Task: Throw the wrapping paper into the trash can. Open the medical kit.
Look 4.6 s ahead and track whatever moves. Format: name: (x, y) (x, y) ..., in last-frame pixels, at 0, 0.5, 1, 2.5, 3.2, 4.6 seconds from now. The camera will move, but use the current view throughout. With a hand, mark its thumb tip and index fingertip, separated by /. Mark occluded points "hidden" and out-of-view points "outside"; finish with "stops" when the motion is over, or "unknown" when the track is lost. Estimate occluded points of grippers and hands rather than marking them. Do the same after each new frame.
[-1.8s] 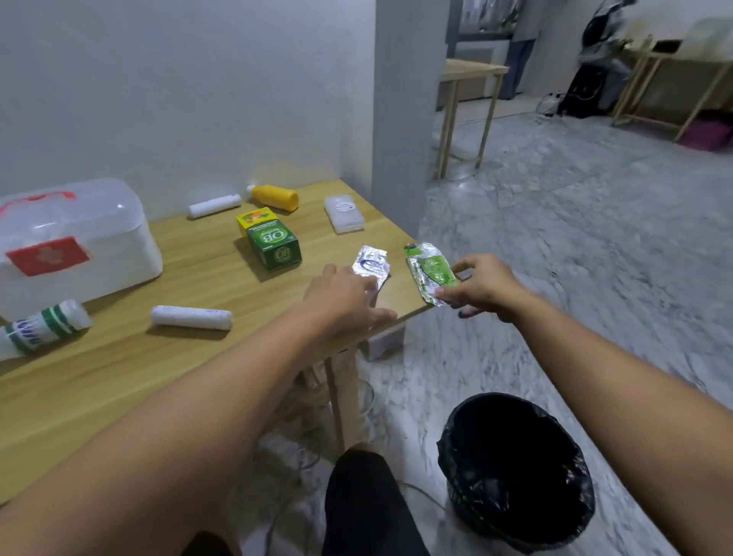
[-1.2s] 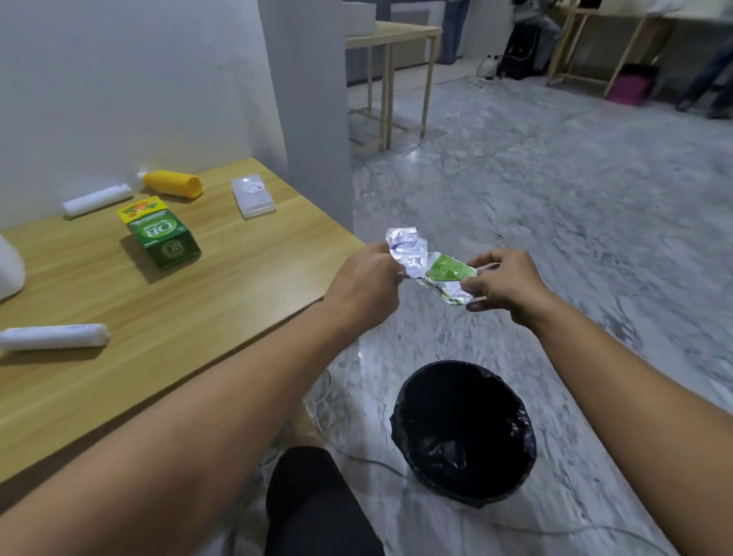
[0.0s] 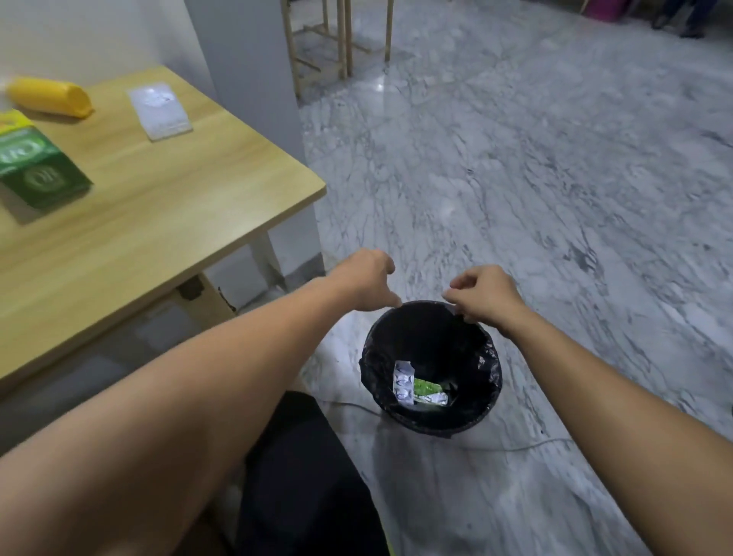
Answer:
left hand: (402, 298)/(390, 264) (268, 180)/(254, 149) outside outside outside outside
right hand: (440, 293)/(449, 292) (301, 164)/(311, 139) outside outside outside outside

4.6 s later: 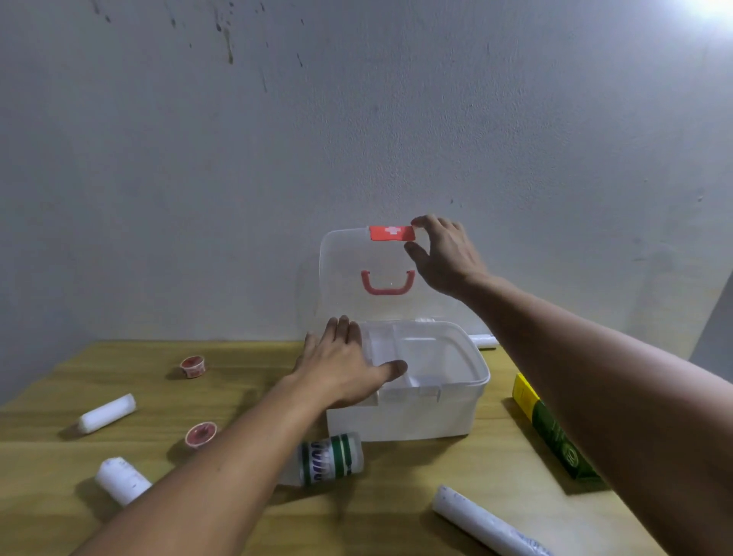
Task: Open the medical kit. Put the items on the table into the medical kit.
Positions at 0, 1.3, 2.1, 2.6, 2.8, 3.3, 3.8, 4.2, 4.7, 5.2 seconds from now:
green and yellow medicine box: (554, 430) (555, 377) (416, 365) (412, 371) (423, 378) stops
flat translucent plastic case: (695, 434) (695, 434) (695, 434) (695, 434) (695, 434) (695, 434) (681, 410) (521, 338) (429, 363) (418, 360)
left hand: (401, 361)/(356, 315) (396, 349)/(375, 324) (368, 353)/(366, 315) (369, 353)/(366, 314) (372, 352)/(366, 316) (393, 347)/(377, 321) (399, 348)/(396, 323) stops
right hand: (408, 241)/(415, 222) (587, 418)/(588, 389) (436, 372)/(420, 349) (428, 375)/(424, 356) (448, 343)/(445, 332) (629, 409)/(637, 407) (648, 414)/(662, 408) (542, 352)/(519, 318) (447, 363)/(425, 345) (430, 366)/(423, 344)

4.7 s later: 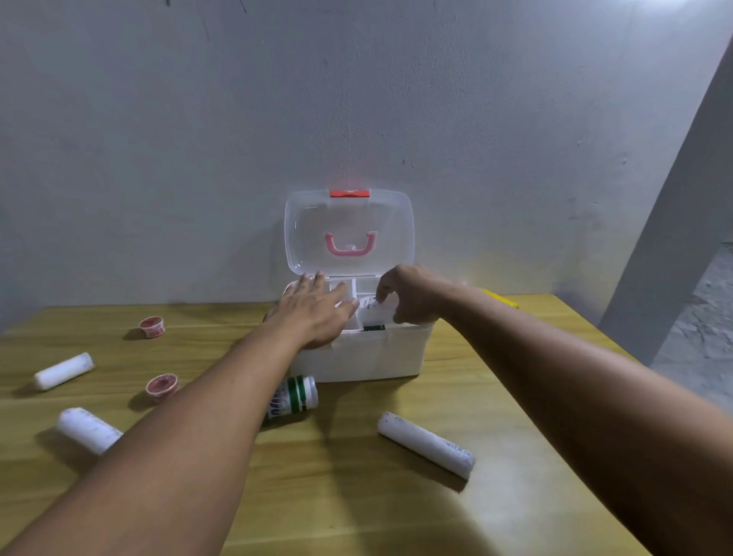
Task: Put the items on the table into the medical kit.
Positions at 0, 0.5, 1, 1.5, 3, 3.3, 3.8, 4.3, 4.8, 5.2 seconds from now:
yellow bottle with white cap: (499, 299) (499, 299) (499, 299) (477, 298) (374, 312) stops
white bottle with green label: (290, 397) (290, 397) (290, 397) (290, 397) (290, 397) (290, 397) (290, 397) (310, 417) (415, 275) (403, 298)
left hand: (354, 298)/(344, 276) (355, 299)/(346, 278) (352, 301)/(342, 271) (352, 300)/(349, 289) (332, 299)/(316, 276) (328, 299)/(317, 276) (314, 304)/(311, 275) (315, 304)/(313, 276) (339, 292)/(335, 286) (349, 293)/(353, 276)
right hand: (395, 312)/(377, 297) (381, 315)/(376, 296) (481, 284)/(471, 279) (487, 316)/(489, 300) (371, 315)/(373, 290) (370, 323)/(371, 302) (309, 391)/(299, 368) (321, 433)/(314, 396) (407, 302)/(409, 268) (387, 316)/(397, 276)

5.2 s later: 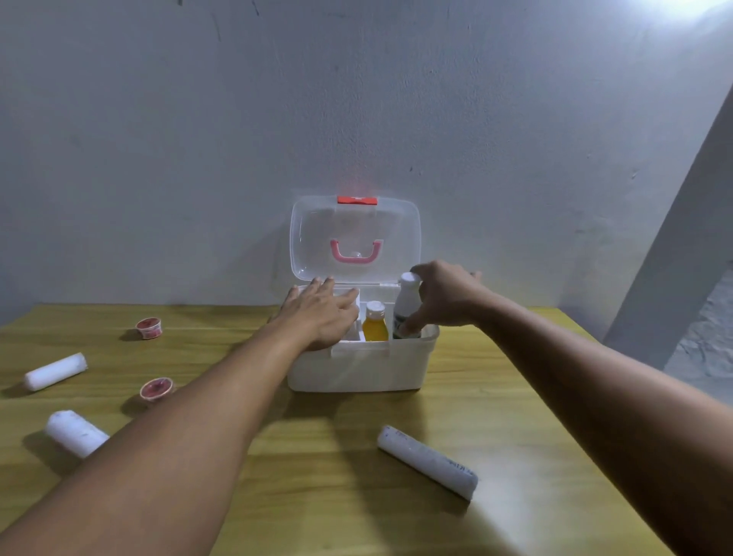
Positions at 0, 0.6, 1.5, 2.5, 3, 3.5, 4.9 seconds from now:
white bottle with green label: (408, 307) (407, 318) (404, 326) stops
slim white bandage roll: hidden hidden (436, 306) (474, 416) (459, 472) (439, 280) hidden
long white bandage roll: (428, 462) (428, 462) (428, 462) (428, 462) (433, 473) (422, 287) hidden
left hand: (353, 301)/(356, 283) (354, 303)/(356, 284) (353, 303)/(357, 283) (352, 302)/(354, 284) (352, 303)/(354, 284) (353, 305)/(355, 285) (327, 267)/(332, 269)
right hand: (391, 326)/(402, 285) (398, 328)/(407, 304) (454, 304)/(434, 295) (443, 396)/(420, 382) (396, 454)/(373, 439) (422, 263)/(432, 241) (394, 270)/(394, 282)

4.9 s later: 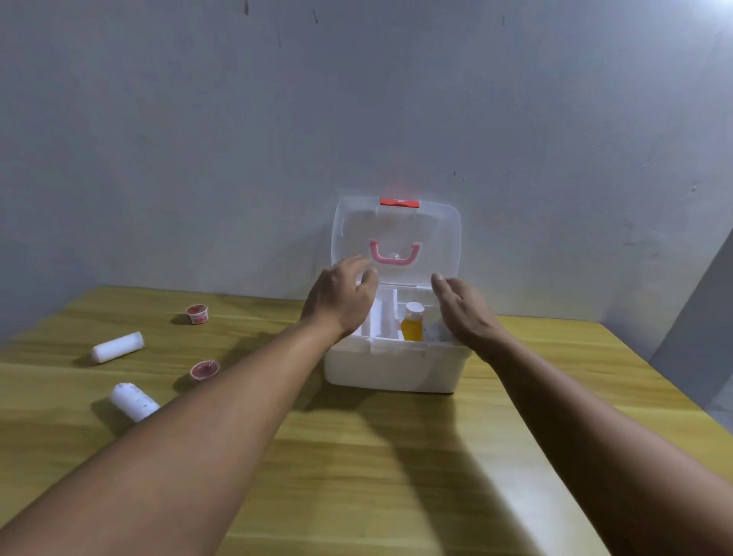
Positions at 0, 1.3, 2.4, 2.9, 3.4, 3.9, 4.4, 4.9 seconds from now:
thick white bandage roll: (135, 402) (197, 394) (356, 294) (361, 293) (381, 316) stops
short white bandage roll: (117, 347) (117, 347) (117, 347) (117, 347) (117, 347) (117, 347) (117, 347) (154, 317)
small red and white tape roll: (205, 371) (205, 371) (342, 318) stops
left hand: (369, 266)/(372, 268) (180, 397)/(210, 351) (341, 313)/(361, 290) (350, 309)/(364, 297) (377, 300)/(369, 298) (397, 289)/(376, 300) (235, 307)/(232, 309) (157, 321)/(161, 306)
right hand: (433, 273)/(432, 285) (448, 274)/(440, 308) (448, 278)/(441, 300) (447, 279)/(441, 297) (446, 278)/(438, 302) (443, 279)/(436, 309) (444, 280)/(438, 317) (437, 283)/(432, 316)

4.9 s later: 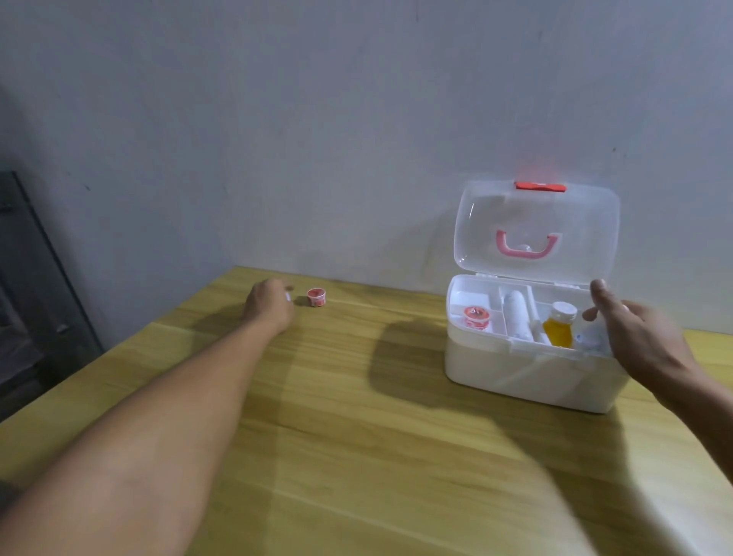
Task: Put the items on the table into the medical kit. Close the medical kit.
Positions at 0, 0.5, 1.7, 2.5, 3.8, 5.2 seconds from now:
clear medical kit lid with red handle: (535, 233) (535, 233) (535, 233) (535, 233) (532, 227) (541, 306)
short white bandage roll: (284, 297) hidden (478, 257) (482, 294) (483, 291) hidden
small red and white tape roll: (316, 297) (334, 296) (496, 324) stops
left hand: (286, 301)/(288, 287) (333, 304)/(338, 294) (489, 284)/(484, 252) (485, 297)/(486, 285) (489, 192)/(473, 204) (529, 357)/(496, 277)
right hand: (595, 280)/(579, 318) (596, 280)/(577, 319) (597, 279)/(584, 319) (596, 278)/(585, 315) (578, 230)/(600, 185) (567, 360)/(591, 283)

